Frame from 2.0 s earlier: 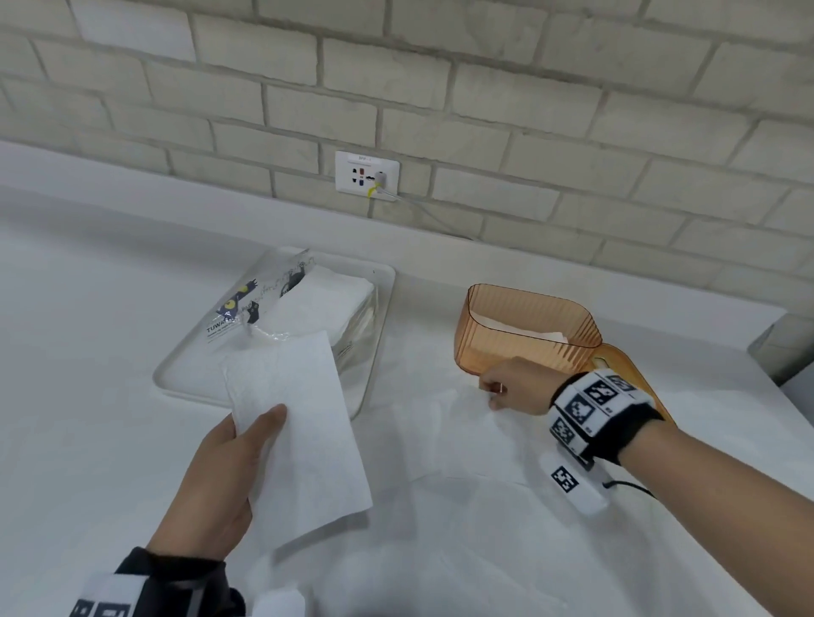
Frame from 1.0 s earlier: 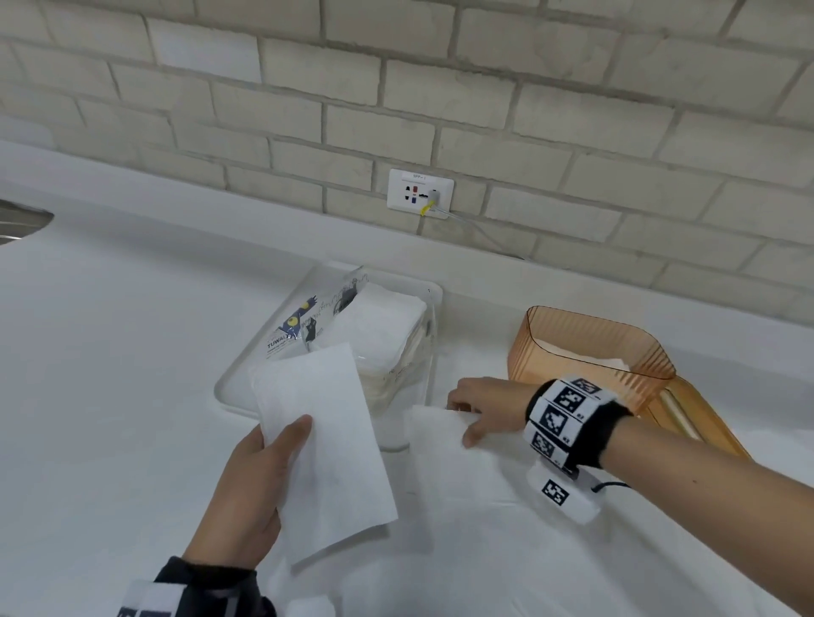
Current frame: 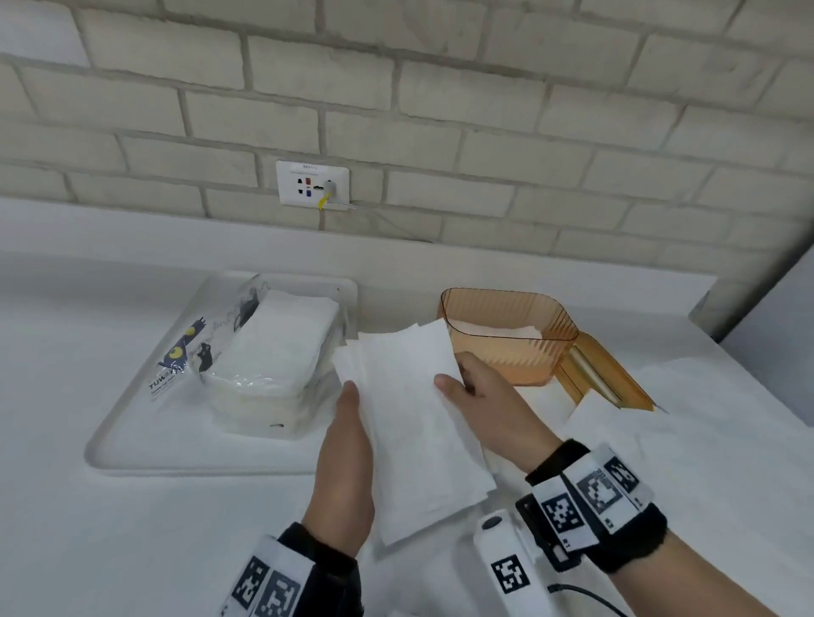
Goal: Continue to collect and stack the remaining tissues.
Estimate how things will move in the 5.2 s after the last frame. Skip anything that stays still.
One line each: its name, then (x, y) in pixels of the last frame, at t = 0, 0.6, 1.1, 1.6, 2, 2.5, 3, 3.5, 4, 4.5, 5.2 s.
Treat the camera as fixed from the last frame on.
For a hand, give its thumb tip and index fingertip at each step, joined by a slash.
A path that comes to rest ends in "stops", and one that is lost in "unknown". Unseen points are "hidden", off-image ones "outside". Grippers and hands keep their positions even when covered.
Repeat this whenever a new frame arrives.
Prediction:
stack of white tissues: (413, 426) (437, 451) (423, 433) (447, 471) (442, 482) (440, 487) (398, 481) (409, 502) (425, 527) (411, 539) (393, 592)
small bunch of white tissues: hidden hidden (725, 557) (715, 549) outside (667, 514) (636, 502) (649, 495) (725, 426) (645, 569) (619, 388)
left hand: (362, 382)/(404, 376) (418, 409)/(430, 397) (411, 421)/(436, 413) (440, 462)/(446, 432) (435, 500)/(431, 451) (434, 500)/(445, 463) (400, 472)/(398, 454) (419, 510)/(405, 463) (425, 532)/(410, 487) (410, 527)/(412, 508) (384, 576)/(401, 561)
right hand: (434, 371)/(434, 375) (497, 393)/(501, 353) (743, 563)/(789, 555) (745, 554)/(762, 551) outside (696, 535)/(704, 530) (657, 519)/(675, 497) (688, 467)/(692, 472) (746, 399)/(722, 388) (639, 546)/(598, 516) (657, 373)/(634, 350)

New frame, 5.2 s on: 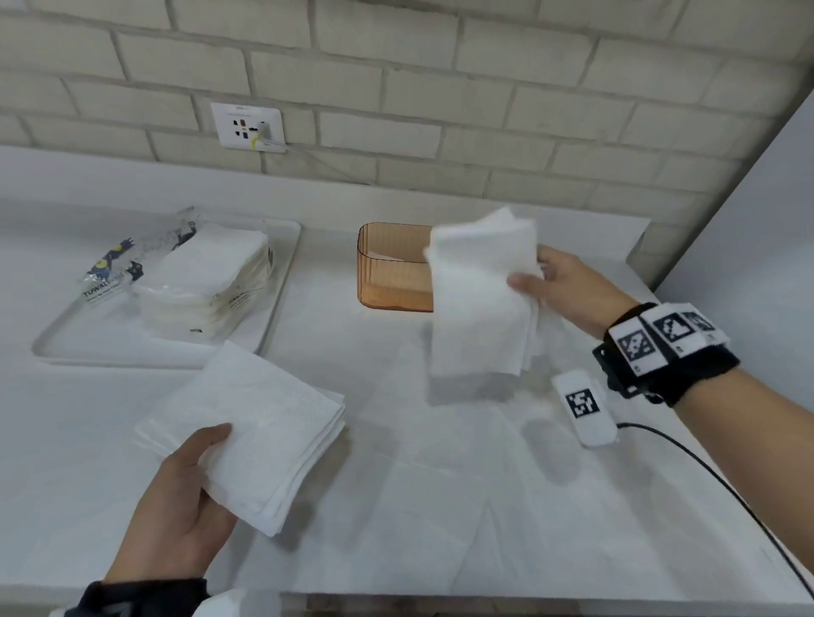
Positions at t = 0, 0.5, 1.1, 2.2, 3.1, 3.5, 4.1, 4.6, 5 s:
stack of white tissues: (248, 433) (252, 422) (277, 406) (333, 364) (405, 347) (407, 348) (433, 296) (434, 356) (431, 355)
small bunch of white tissues: (481, 295) (469, 399) (446, 420) (457, 353) hidden hidden hidden hidden hidden
left hand: (243, 421)/(258, 412) (244, 412)/(262, 400) (271, 393)/(285, 382) (329, 352)/(342, 343) (375, 303)/(412, 311) (410, 312)/(420, 308) (382, 284)/(380, 267) (407, 367)/(408, 338) (398, 350)/(391, 321)
right hand: (504, 277)/(495, 261) (473, 391)/(492, 387) (466, 415)/(500, 392) (477, 347)/(491, 346) (443, 297)/(429, 303) (416, 332)/(429, 312) (470, 336)/(474, 313) (475, 363)/(481, 335) (472, 366)/(482, 338)

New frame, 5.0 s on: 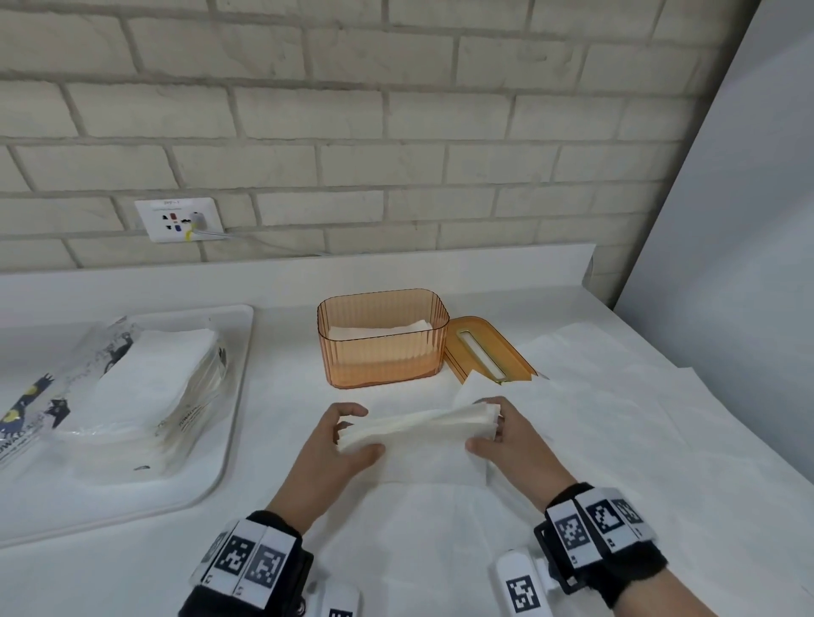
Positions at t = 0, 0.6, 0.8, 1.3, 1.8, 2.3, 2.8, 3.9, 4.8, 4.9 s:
stack of white tissues: (420, 440) (396, 387) (376, 393) (389, 407) (388, 402) (390, 392) (383, 401) (404, 391) (411, 392) (414, 425)
left hand: (382, 443)/(369, 411) (393, 408)/(397, 385) (368, 386)/(379, 367) (341, 384)/(378, 374) (334, 386)/(377, 372) (345, 381)/(391, 365) (328, 387)/(377, 367) (416, 417)/(408, 382) (389, 423)/(381, 389) (386, 431)/(384, 415)
right hand: (464, 442)/(469, 408) (448, 406)/(456, 373) (450, 373)/(472, 348) (425, 348)/(428, 344) (414, 316)/(417, 328) (404, 289)/(407, 307) (417, 339)/(430, 355) (423, 406)/(423, 364) (455, 372)/(450, 347) (459, 402)/(454, 382)

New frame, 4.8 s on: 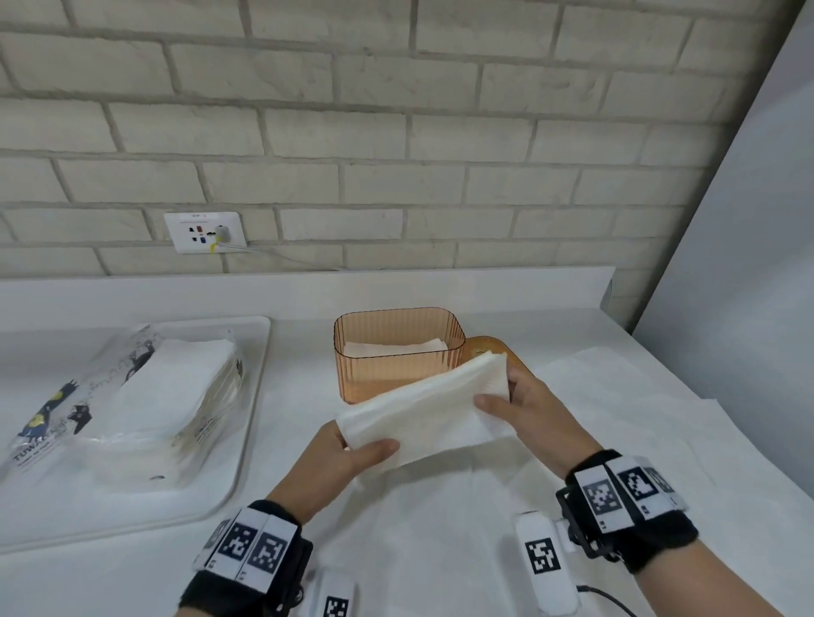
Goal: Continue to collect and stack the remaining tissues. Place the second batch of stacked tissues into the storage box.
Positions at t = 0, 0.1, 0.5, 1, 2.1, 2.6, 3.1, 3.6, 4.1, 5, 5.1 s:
stack of white tissues: (426, 415) (428, 448) (431, 436) (433, 438) hidden hidden (399, 360) stops
second stack of white tissues: hidden hidden hidden hidden hidden hidden hidden outside outside (448, 616) (444, 609)
small bunch of white tissues: hidden hidden hidden hidden hidden hidden hidden (477, 560) (427, 546) (534, 489) (542, 480)
left hand: (403, 446)/(396, 410) (399, 453)/(398, 437) (399, 433)/(400, 415) (391, 436)/(395, 423) unknown
right hand: (472, 396)/(466, 370) (474, 427)/(469, 406) (467, 444)/(467, 408) (467, 432)/(465, 413) unknown

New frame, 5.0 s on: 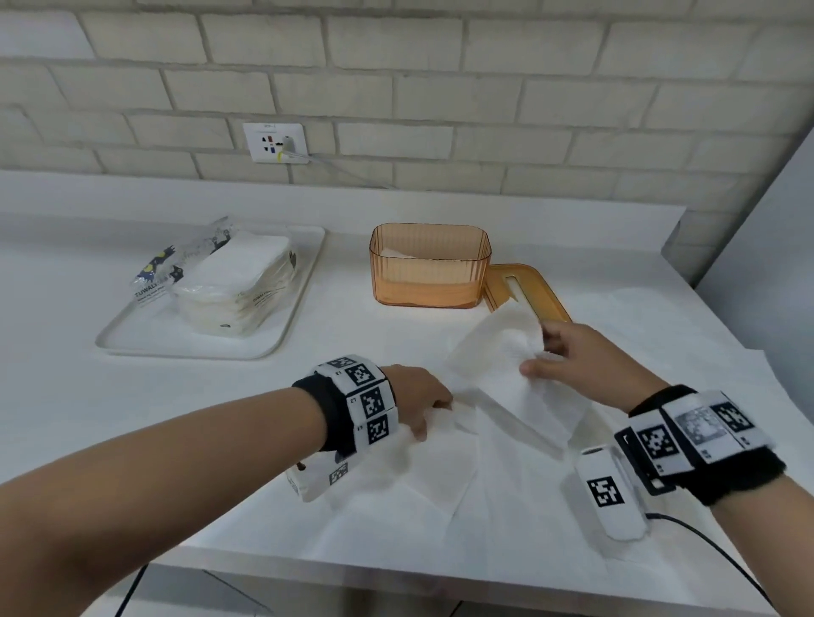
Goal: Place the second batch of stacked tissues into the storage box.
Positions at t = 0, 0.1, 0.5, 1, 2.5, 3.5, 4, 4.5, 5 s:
second stack of white tissues: (426, 458) (422, 449) (391, 362) (302, 306) (250, 355) (279, 335) (296, 326) (287, 321) (338, 351)
small bunch of white tissues: (515, 371) (523, 364) (528, 355) (412, 392) (346, 290) hidden hidden hidden hidden
small bunch of white tissues: hidden hidden hidden hidden hidden hidden hidden (378, 435) (394, 310)
left hand: (428, 430)/(440, 407) (430, 410)/(431, 396) (383, 338)/(371, 333) (282, 296)/(297, 294) (241, 347)/(253, 325) (244, 286)/(293, 290) (287, 299)/(304, 301) (280, 307)/(289, 303) (338, 331)/(348, 323)
right hand: (516, 364)/(512, 345) (521, 356)/(521, 333) (517, 346)/(516, 331) (402, 375)/(410, 379) (342, 271)/(349, 263) (300, 270)/(308, 288) (303, 281)/(321, 255) (385, 420)/(399, 411) (411, 299)/(416, 287)

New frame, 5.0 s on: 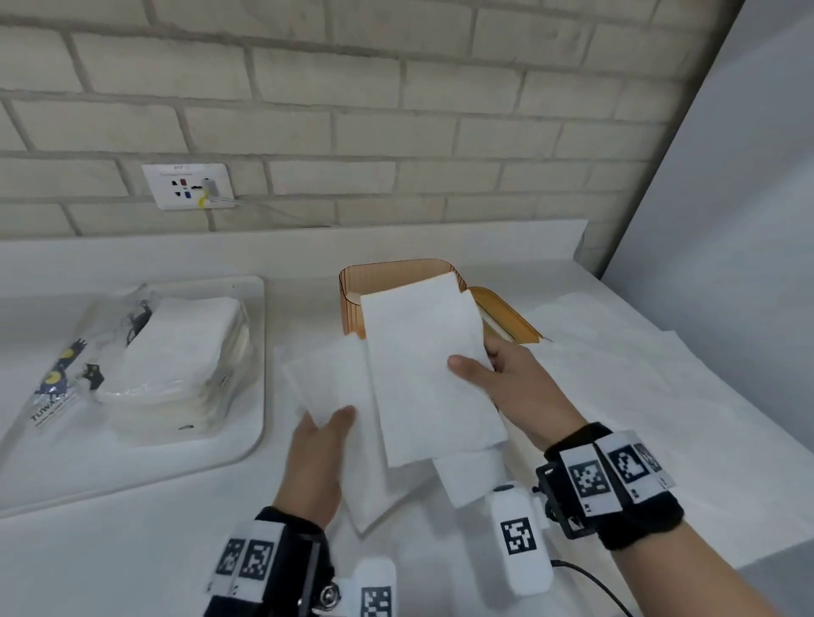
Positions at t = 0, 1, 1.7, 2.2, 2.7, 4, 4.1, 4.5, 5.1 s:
second stack of white tissues: (356, 426) (419, 393) (462, 385) (501, 377) (498, 381) (544, 372) (511, 379) (452, 386) (455, 418)
small bunch of white tissues: hidden hidden (623, 393) (610, 370) (600, 410) hidden hidden hidden hidden
left hand: (351, 404)/(352, 389) (371, 348)/(413, 345) (448, 363)/(457, 353) (486, 357)/(490, 350) (482, 367)/(484, 359) (520, 355)/(515, 348) (495, 363)/(488, 357) (443, 379)/(436, 374) (444, 404)/(439, 399)
right hand: (447, 356)/(441, 340) (454, 325)/(459, 327) (634, 385)/(636, 365) (623, 355)/(631, 360) (604, 392)/(592, 387) (561, 332)/(576, 347) (594, 316)/(591, 322) (625, 458)/(599, 430) (609, 438)/(615, 438)

